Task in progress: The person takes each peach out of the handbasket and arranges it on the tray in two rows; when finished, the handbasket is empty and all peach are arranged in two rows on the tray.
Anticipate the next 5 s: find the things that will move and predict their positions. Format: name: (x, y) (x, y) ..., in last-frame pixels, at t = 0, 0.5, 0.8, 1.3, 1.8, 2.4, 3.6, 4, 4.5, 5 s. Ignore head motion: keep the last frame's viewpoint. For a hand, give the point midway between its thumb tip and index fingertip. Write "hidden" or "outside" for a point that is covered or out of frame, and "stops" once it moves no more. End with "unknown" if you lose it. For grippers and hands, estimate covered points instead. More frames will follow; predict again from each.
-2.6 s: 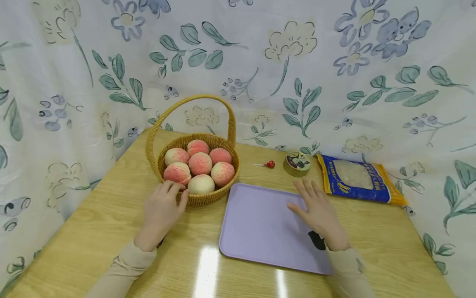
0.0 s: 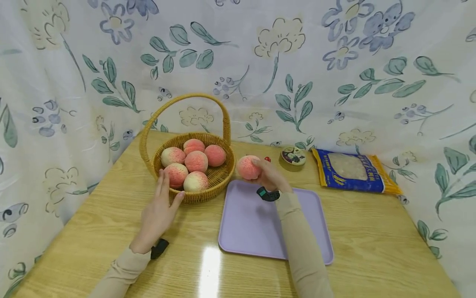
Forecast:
pink and cream peach: (248, 167) (250, 177) (244, 182) (238, 190) stops
right hand: (243, 157) (244, 166) (238, 171) (236, 174) (241, 167) (224, 150) (194, 156) (190, 155) (184, 154) (183, 157)

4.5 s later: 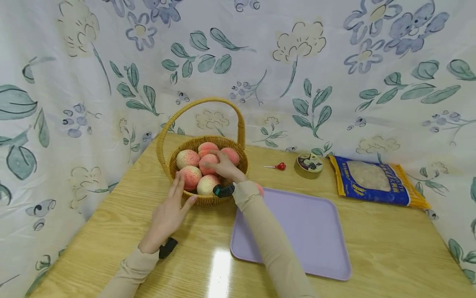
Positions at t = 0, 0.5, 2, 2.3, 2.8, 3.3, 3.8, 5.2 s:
pink peach: (209, 164) (208, 163) (264, 156) (284, 164) (285, 185) (276, 191) (274, 194) (276, 199)
right hand: (199, 157) (198, 160) (257, 145) (278, 152) (276, 175) (266, 181) (266, 182) (273, 181)

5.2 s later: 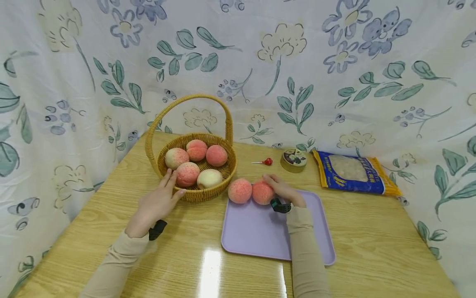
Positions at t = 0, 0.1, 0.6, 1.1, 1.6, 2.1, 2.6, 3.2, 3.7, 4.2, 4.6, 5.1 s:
cream peach with pink blush: (210, 179) (210, 179) (210, 179) (210, 179) (204, 179) (198, 177) (202, 171) (242, 161) (284, 171) (289, 187) (288, 190) (287, 192)
right hand: (260, 176) (262, 173) (232, 148) (198, 162) (192, 177) (187, 171) (190, 159) (234, 148) (278, 156) (281, 175) (278, 180) (276, 183)

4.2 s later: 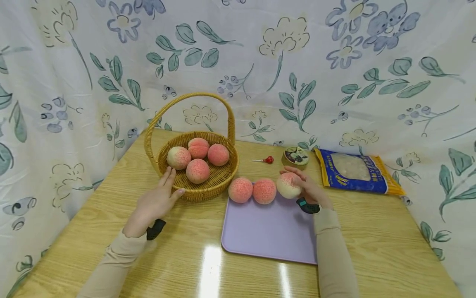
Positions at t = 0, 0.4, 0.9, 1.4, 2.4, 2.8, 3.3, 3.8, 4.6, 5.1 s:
pink peach: (198, 171) (198, 171) (198, 171) (198, 171) (198, 171) (198, 171) (198, 171) (190, 180) (193, 177) (204, 159)
right hand: (281, 173) (279, 179) (277, 181) (274, 182) (257, 147) (212, 146) (183, 155) (184, 175) (183, 174) (195, 149)

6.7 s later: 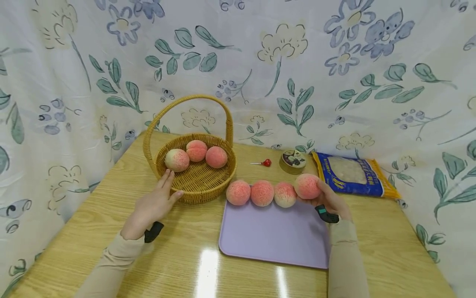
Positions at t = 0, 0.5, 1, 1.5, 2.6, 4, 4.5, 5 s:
pink peach: (307, 186) (311, 193) (310, 196) (308, 198) stops
pink peach: (216, 157) (216, 157) (216, 157) (216, 157) (216, 157) (216, 157) (215, 157) (204, 167)
right hand: (305, 178) (306, 184) (304, 186) (300, 186) (302, 168) (213, 136) (209, 144) (196, 162)

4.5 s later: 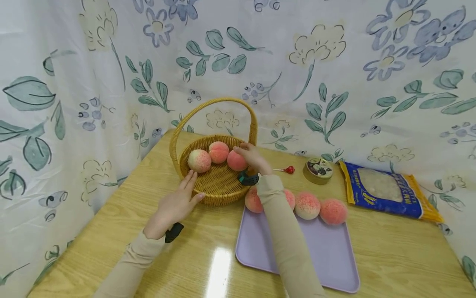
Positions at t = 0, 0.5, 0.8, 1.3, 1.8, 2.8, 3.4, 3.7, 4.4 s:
pink peach: (237, 160) (226, 169) (223, 172) (227, 161) (238, 155) (246, 208) (240, 214) (235, 216) (255, 225)
right hand: (232, 146) (218, 164) (214, 168) (217, 155) (229, 146) (235, 197) (229, 206) (225, 207) (242, 217)

